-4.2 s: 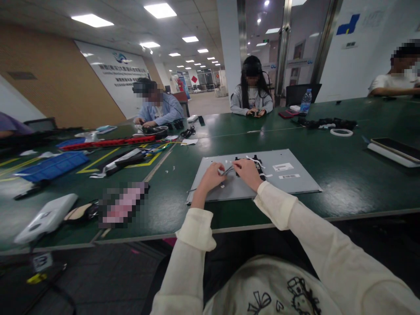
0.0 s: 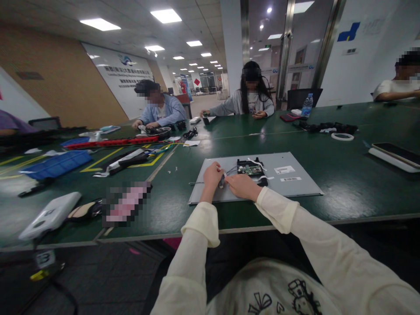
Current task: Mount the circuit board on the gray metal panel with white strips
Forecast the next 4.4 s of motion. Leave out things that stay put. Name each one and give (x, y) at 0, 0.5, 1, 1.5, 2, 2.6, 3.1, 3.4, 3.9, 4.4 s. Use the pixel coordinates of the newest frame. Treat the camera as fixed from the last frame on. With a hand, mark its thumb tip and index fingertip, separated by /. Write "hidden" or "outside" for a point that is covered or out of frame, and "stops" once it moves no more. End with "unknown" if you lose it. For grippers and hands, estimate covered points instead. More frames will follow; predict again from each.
white adhesive strip: (224, 175) (225, 175) (226, 173) (232, 166) stops
left hand: (222, 171)/(220, 167) (223, 171)/(220, 168) (222, 163)/(221, 164) (252, 153)/(247, 153) (249, 158)/(248, 156) (246, 159)/(247, 158) (245, 158)/(247, 158) (244, 160)/(245, 160) stops
right hand: (231, 185)/(228, 183) (231, 184)/(228, 183) (267, 158)/(265, 159) (264, 164)/(262, 164) (263, 163)/(262, 164) (262, 164)/(257, 162) (279, 158)/(281, 156) (276, 159)/(274, 156) (273, 163)/(272, 157) (258, 165)/(254, 154)

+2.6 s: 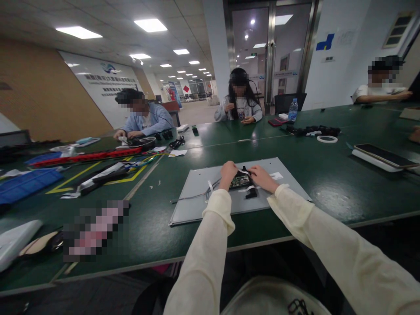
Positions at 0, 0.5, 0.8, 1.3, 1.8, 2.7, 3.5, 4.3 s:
right hand: (252, 174)/(246, 172) (269, 167)/(270, 164) (265, 168)/(264, 164) (262, 172)/(262, 165) (247, 176)/(243, 164) (240, 183)/(238, 170) (240, 183)/(236, 174) (240, 182)/(235, 178)

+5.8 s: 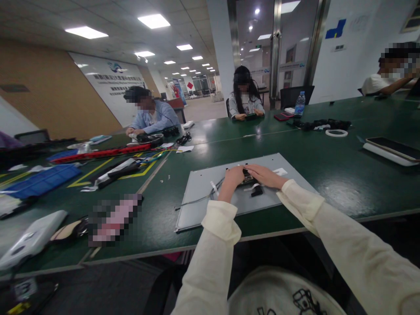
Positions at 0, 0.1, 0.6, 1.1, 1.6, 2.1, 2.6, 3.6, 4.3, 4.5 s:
left hand: (242, 172)/(244, 169) (241, 172)/(244, 169) (241, 171)/(244, 168) (248, 170)/(249, 172) (249, 172)/(250, 170) (248, 171)/(249, 169) (248, 172)/(248, 168) (254, 180)/(252, 188) (252, 184)/(252, 188) (252, 184)/(251, 187)
right hand: (250, 172)/(243, 168) (255, 166)/(248, 163) (261, 172)/(254, 174) (261, 172)/(255, 175) (263, 172)/(257, 175) (259, 181)/(258, 183) (257, 186)/(261, 186) (258, 180)/(260, 180) (260, 181)/(262, 183) (260, 180)/(261, 183)

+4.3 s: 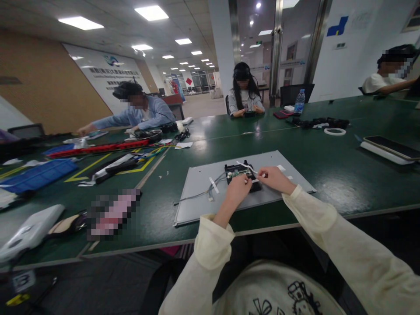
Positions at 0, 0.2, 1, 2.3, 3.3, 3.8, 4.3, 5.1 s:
gray metal panel: (241, 186) (241, 186) (241, 186) (241, 186) (260, 171) (278, 165) (302, 163) (322, 161)
circuit board with black frame and cables: (239, 173) (239, 173) (239, 173) (239, 176) (252, 163) (265, 158) (291, 154) (311, 152)
white adhesive strip: (214, 185) (214, 185) (214, 185) (214, 185) (230, 163) (245, 155) (272, 147) hidden
white adhesive strip: (247, 166) (247, 166) (247, 166) (247, 166) (262, 157) (277, 154) (302, 153) hidden
white adhesive strip: (255, 180) (255, 181) (255, 178) hidden hidden hidden hidden (328, 155)
left hand: (250, 180)/(249, 184) (250, 181)/(249, 183) (250, 183)/(247, 184) (239, 185)/(240, 187) (248, 203)/(248, 195) stops
right hand: (258, 177)/(259, 180) (258, 177)/(259, 180) (259, 180)/(260, 178) (257, 210)/(246, 183) (254, 186)/(256, 170) (259, 176)/(267, 163) (276, 166)/(289, 159) (290, 157)/(306, 152)

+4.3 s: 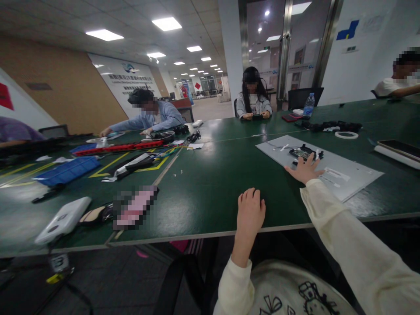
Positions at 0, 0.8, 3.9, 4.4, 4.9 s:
gray metal panel: (314, 164) (334, 161) stops
circuit board with black frame and cables: (304, 154) (324, 152) (327, 150) (328, 149) (329, 147)
white adhesive strip: (314, 154) hidden (330, 143) (326, 144) (322, 146)
white adhesive strip: hidden (341, 156) hidden hidden (342, 147)
right hand: (287, 166)/(300, 159) (301, 158)/(318, 153) (329, 146)/(336, 142) unknown

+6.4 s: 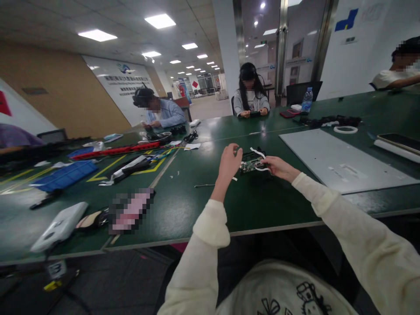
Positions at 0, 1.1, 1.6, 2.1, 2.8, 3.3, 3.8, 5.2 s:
gray metal panel: (335, 157) (335, 157) (335, 157) (335, 157) (335, 157) (335, 157) (335, 158) (294, 171)
circuit board with black frame and cables: (250, 164) (250, 174) (248, 174) (248, 175) (248, 174) (248, 173) (246, 169) (244, 162)
white adhesive strip: (258, 152) (253, 160) (252, 161) (253, 162) (252, 163) (253, 162) (250, 157) (249, 148)
white adhesive strip: (262, 170) (259, 180) (262, 178) (259, 178) (258, 182) (265, 178) (262, 174) (260, 167)
left hand: (240, 151)/(240, 149) (240, 161)/(238, 165) (238, 160)/(237, 165) (238, 161)/(237, 166) (238, 161)/(237, 166) (234, 159)/(236, 166) (231, 157)/(233, 164) (228, 149)/(231, 157)
right hand: (260, 162)/(262, 160) (256, 171)/(254, 169) (261, 175)/(261, 178) (263, 179)/(265, 181) (260, 181)/(266, 183) (287, 149)/(290, 151) (300, 154)/(306, 153) (270, 192)/(259, 183)

